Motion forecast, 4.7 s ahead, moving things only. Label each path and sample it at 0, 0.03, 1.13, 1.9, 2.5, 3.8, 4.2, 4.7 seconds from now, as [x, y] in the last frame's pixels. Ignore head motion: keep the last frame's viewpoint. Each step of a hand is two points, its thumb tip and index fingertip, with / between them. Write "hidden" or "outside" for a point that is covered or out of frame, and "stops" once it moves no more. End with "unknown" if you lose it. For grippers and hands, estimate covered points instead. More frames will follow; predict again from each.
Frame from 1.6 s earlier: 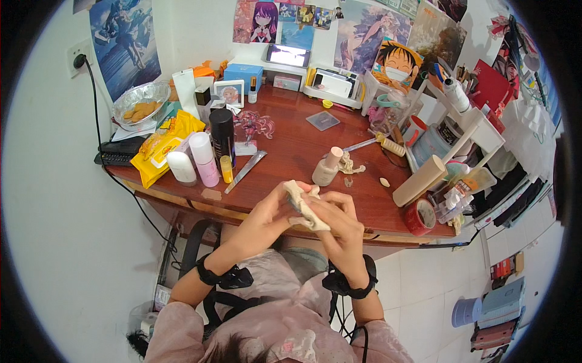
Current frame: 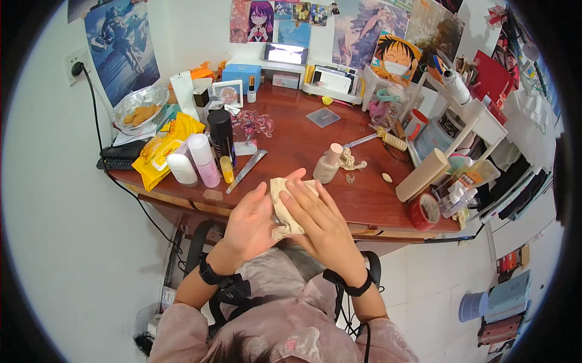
small clear makeup compact: [276, 219] [276, 219] hidden [287, 202] [278, 212] hidden [286, 201] [287, 197]
cream-colored wiping tissue: [287, 208] [288, 208] [284, 224] [291, 224] [295, 208] [288, 227] [296, 218] [290, 220]
right hand: [288, 235]/[283, 194] [289, 235]/[282, 196] [294, 243]/[275, 232] [303, 241]/[281, 229] [302, 227]/[289, 198] [299, 244]/[279, 229] [307, 238]/[289, 222] [302, 238]/[278, 216]

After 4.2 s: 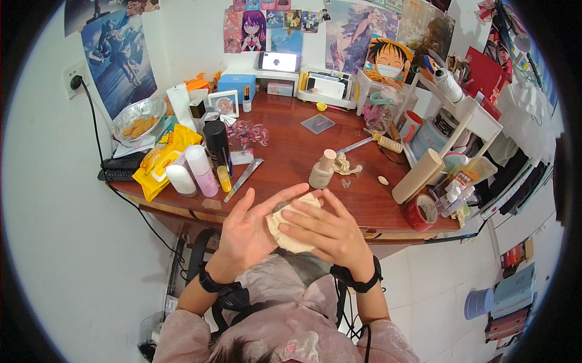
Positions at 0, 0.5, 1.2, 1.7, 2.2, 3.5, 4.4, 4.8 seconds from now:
small clear makeup compact: [281, 208] [281, 204] [291, 216] [286, 223] hidden hidden [284, 214] [277, 219]
cream-colored wiping tissue: [292, 224] [286, 226] [310, 228] [292, 212] [287, 209] [288, 219] [288, 236] [296, 221]
left hand: [250, 183]/[304, 189] [254, 186]/[302, 187] [293, 224]/[306, 203] [278, 203]/[300, 214] [265, 192]/[297, 192] [266, 193]/[299, 194] [273, 198]/[303, 204] [263, 194]/[292, 197]
right hand: [303, 243]/[284, 228] [298, 243]/[273, 223] [313, 230]/[310, 218] [293, 235]/[291, 201] [288, 232]/[277, 202] [293, 240]/[278, 201] [295, 248]/[279, 236] [298, 237]/[284, 214]

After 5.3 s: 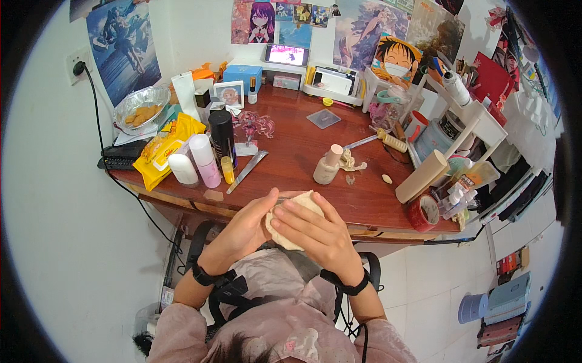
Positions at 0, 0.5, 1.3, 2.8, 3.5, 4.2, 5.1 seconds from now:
small clear makeup compact: [283, 213] [284, 213] [283, 228] [278, 209] [290, 197] hidden [290, 216]
cream-colored wiping tissue: [291, 221] [306, 217] [290, 215] [290, 228] [289, 231] [297, 218] [305, 215]
left hand: [270, 189]/[301, 194] [271, 188]/[302, 192] [267, 186]/[303, 192] [269, 188]/[296, 195] [282, 197]/[302, 180] [285, 203]/[305, 185] [300, 232]/[284, 160]
right hand: [295, 237]/[279, 216] [307, 233]/[296, 210] [295, 235]/[281, 199] [293, 244]/[271, 230] [297, 246]/[276, 222] [298, 234]/[289, 203] [293, 235]/[296, 195]

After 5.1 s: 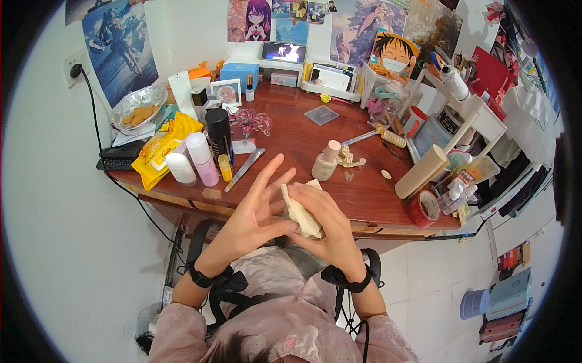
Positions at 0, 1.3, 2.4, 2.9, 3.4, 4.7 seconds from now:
small clear makeup compact: [286, 213] [300, 208] [299, 206] [302, 219] [304, 216] [298, 214]
cream-colored wiping tissue: [302, 212] [320, 213] [321, 208] [323, 210] [329, 205] [330, 205]
left hand: [297, 229]/[280, 157] [301, 232]/[302, 188] [302, 227]/[311, 204] [288, 222]/[305, 203] [290, 218]/[302, 212] [291, 223]/[303, 213]
right hand: [291, 232]/[293, 192] [296, 232]/[305, 194] [313, 214]/[298, 208] [308, 227]/[296, 199] [312, 212]/[308, 199] [309, 215]/[310, 200]

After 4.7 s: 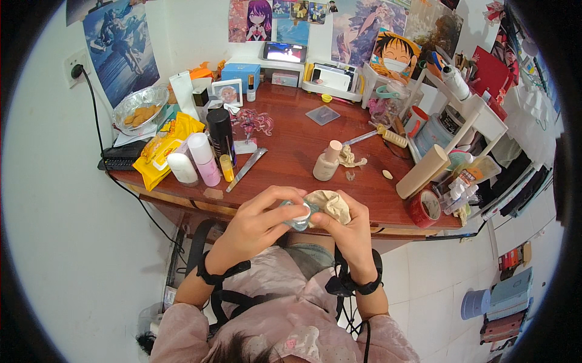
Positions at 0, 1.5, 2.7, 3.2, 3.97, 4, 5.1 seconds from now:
left hand: [293, 223]/[305, 213] [286, 211]/[297, 204] [289, 215]/[305, 205] [289, 219]/[308, 211] [287, 214]/[300, 204] [288, 214]/[300, 204] [295, 223]/[305, 214]
right hand: [311, 215]/[312, 200] [306, 222]/[313, 193] [318, 207]/[319, 195] [302, 227]/[307, 187] [306, 231]/[312, 189] [306, 231]/[312, 189] [310, 228]/[311, 194]

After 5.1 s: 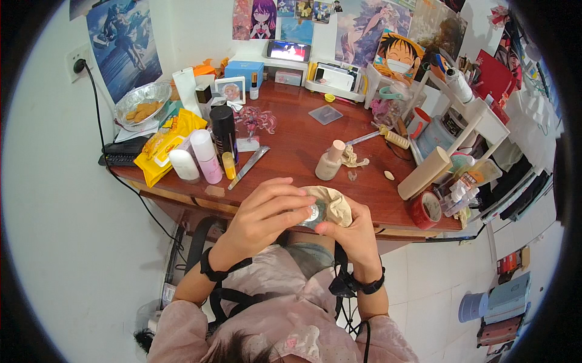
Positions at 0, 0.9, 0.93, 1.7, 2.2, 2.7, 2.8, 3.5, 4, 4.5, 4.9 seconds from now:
small clear makeup compact: [312, 213] [306, 210] [306, 209] [303, 210] [295, 203] [282, 199] [282, 196] [274, 191] [280, 194] [287, 196] [275, 198]
cream-colored wiping tissue: [335, 204] [336, 204] [336, 204] [344, 208] [310, 210] [295, 205] [293, 202] [292, 208] [286, 214] [287, 225] [287, 228]
left hand: [297, 222]/[308, 213] [292, 221]/[305, 207] [292, 221]/[306, 206] [296, 218]/[316, 208] [289, 214]/[298, 189] [291, 205]/[296, 183] [286, 198]/[296, 182] [255, 170]/[299, 172] [261, 179]/[303, 188] [260, 175]/[309, 192] [251, 173]/[299, 187]
right hand: [312, 227]/[313, 193] [309, 225]/[315, 190] [310, 224]/[316, 191] [323, 214]/[326, 197] [306, 226]/[311, 185] [292, 232]/[292, 186] [286, 232]/[291, 185] [294, 230]/[286, 194] [295, 231]/[279, 203] [298, 235]/[277, 218] [299, 237]/[277, 221]

